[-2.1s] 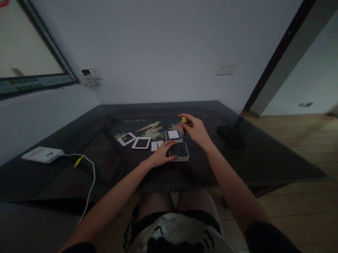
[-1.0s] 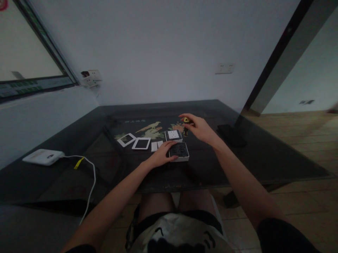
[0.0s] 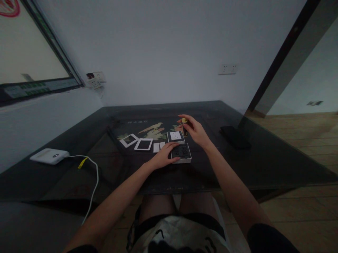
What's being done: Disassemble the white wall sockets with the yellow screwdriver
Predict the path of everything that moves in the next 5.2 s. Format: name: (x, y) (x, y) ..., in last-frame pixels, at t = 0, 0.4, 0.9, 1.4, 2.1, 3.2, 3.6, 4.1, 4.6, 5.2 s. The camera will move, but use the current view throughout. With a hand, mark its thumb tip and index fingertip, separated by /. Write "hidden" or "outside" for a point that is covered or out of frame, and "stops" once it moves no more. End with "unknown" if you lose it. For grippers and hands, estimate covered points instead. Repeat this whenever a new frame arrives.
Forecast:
right hand: (183, 124)/(178, 117) (184, 124)/(181, 118) (186, 123)/(183, 117) (187, 124)/(185, 118) (188, 121)/(184, 116) (184, 123)/(181, 120) (187, 124)/(182, 117) (186, 122)/(182, 117) (187, 121)/(186, 119) (186, 123)/(181, 118)

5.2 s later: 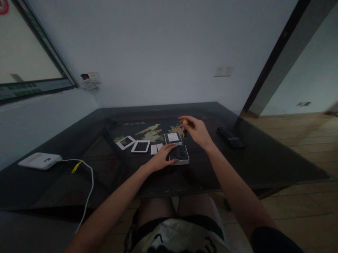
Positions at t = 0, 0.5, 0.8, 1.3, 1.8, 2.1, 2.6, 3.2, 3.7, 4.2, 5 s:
yellow and black screwdriver: (185, 131) (185, 131) (186, 131) (187, 131) (185, 131) (185, 131) (187, 130) (185, 130) (187, 131) (180, 129) (161, 132)
left hand: (177, 160)/(178, 146) (177, 160)/(178, 146) (177, 160)/(178, 146) (177, 160)/(178, 146) (177, 160)/(178, 146) (177, 160)/(178, 146) (177, 160)/(179, 146) (177, 160)/(178, 146) (177, 159)/(178, 146) (174, 128)/(175, 120) (158, 123)/(160, 122)
right hand: (183, 124)/(178, 120) (182, 124)/(179, 120) (179, 126)/(180, 123) (179, 125)/(180, 122) (180, 126)/(180, 121) (183, 126)/(179, 121) (185, 127)/(180, 119) (180, 130)/(178, 122) (184, 132)/(184, 118) (178, 133)/(180, 122) (187, 149)/(187, 148)

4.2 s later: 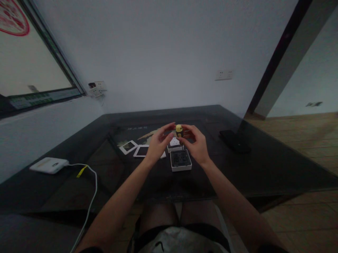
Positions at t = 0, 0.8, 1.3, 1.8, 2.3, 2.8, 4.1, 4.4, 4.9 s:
yellow and black screwdriver: (180, 135) (161, 138) (162, 138) (163, 139) (171, 141) stops
left hand: (174, 134)/(175, 125) (158, 129)/(160, 128) (160, 130)/(162, 129) (163, 131)/(165, 129) (172, 134)/(175, 129) (176, 133)/(179, 130) (170, 137)/(176, 125) (172, 132)/(174, 129) (176, 134)/(177, 129)
right hand: (177, 138)/(179, 128) (188, 154)/(188, 153) (186, 157)/(185, 156) (186, 156)/(185, 156) (187, 166)/(182, 151) stops

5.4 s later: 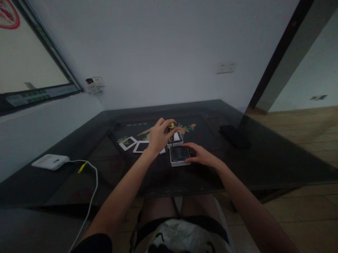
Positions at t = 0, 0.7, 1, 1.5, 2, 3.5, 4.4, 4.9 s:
left hand: (177, 128)/(176, 123) (174, 127)/(177, 121) (177, 129)/(177, 124) (175, 129)/(175, 124) (175, 130)/(174, 125) (174, 133)/(176, 124) (170, 134)/(176, 122) (169, 134)/(175, 120)

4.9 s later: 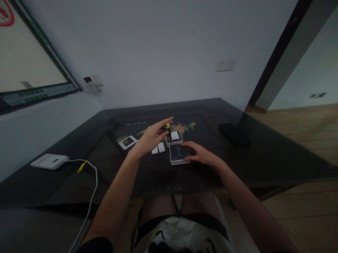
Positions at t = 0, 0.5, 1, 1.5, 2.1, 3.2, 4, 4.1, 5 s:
yellow and black screwdriver: (169, 134) (168, 133) (171, 133) (153, 127) (154, 137) (156, 141) stops
dark grey socket module: (180, 153) (180, 153) (180, 153) (180, 153) (180, 153) (182, 142) (182, 143) stops
left hand: (169, 133)/(174, 118) (169, 133)/(174, 115) (172, 135)/(177, 122) (154, 124)/(148, 121) (154, 138)/(154, 134) (175, 142)/(176, 141) (176, 147)/(172, 140) (176, 147)/(173, 142) (173, 142)/(173, 141)
right hand: (185, 160)/(180, 146) (185, 159)/(180, 146) (184, 159)/(180, 146) (183, 161)/(178, 147) (183, 162)/(182, 150) (184, 152)/(188, 143) (183, 153)/(186, 144) stops

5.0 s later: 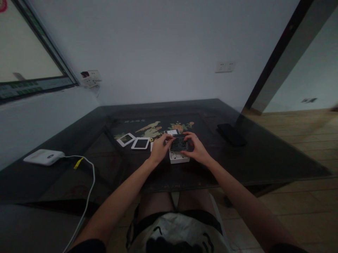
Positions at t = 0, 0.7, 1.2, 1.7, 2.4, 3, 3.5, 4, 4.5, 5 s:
dark grey socket module: (180, 143) (180, 141) (179, 140) (180, 141) (180, 141) (179, 146) (178, 151) stops
left hand: (173, 139)/(173, 139) (175, 139)/(169, 145) (174, 138)/(168, 144) (175, 138)/(169, 145) (175, 139)/(169, 146) (174, 142)/(168, 148) (173, 146)/(165, 152) (170, 139)/(169, 144) (166, 137)/(167, 138) (136, 136)/(138, 135)
right hand: (182, 151)/(184, 142) (182, 150)/(185, 133) (188, 138)/(187, 132) (188, 140)/(186, 135) (187, 141)/(188, 141) (186, 141)/(186, 141) (184, 143)/(185, 144) (186, 139)/(185, 138) (164, 136)/(165, 138) (169, 138)/(168, 139)

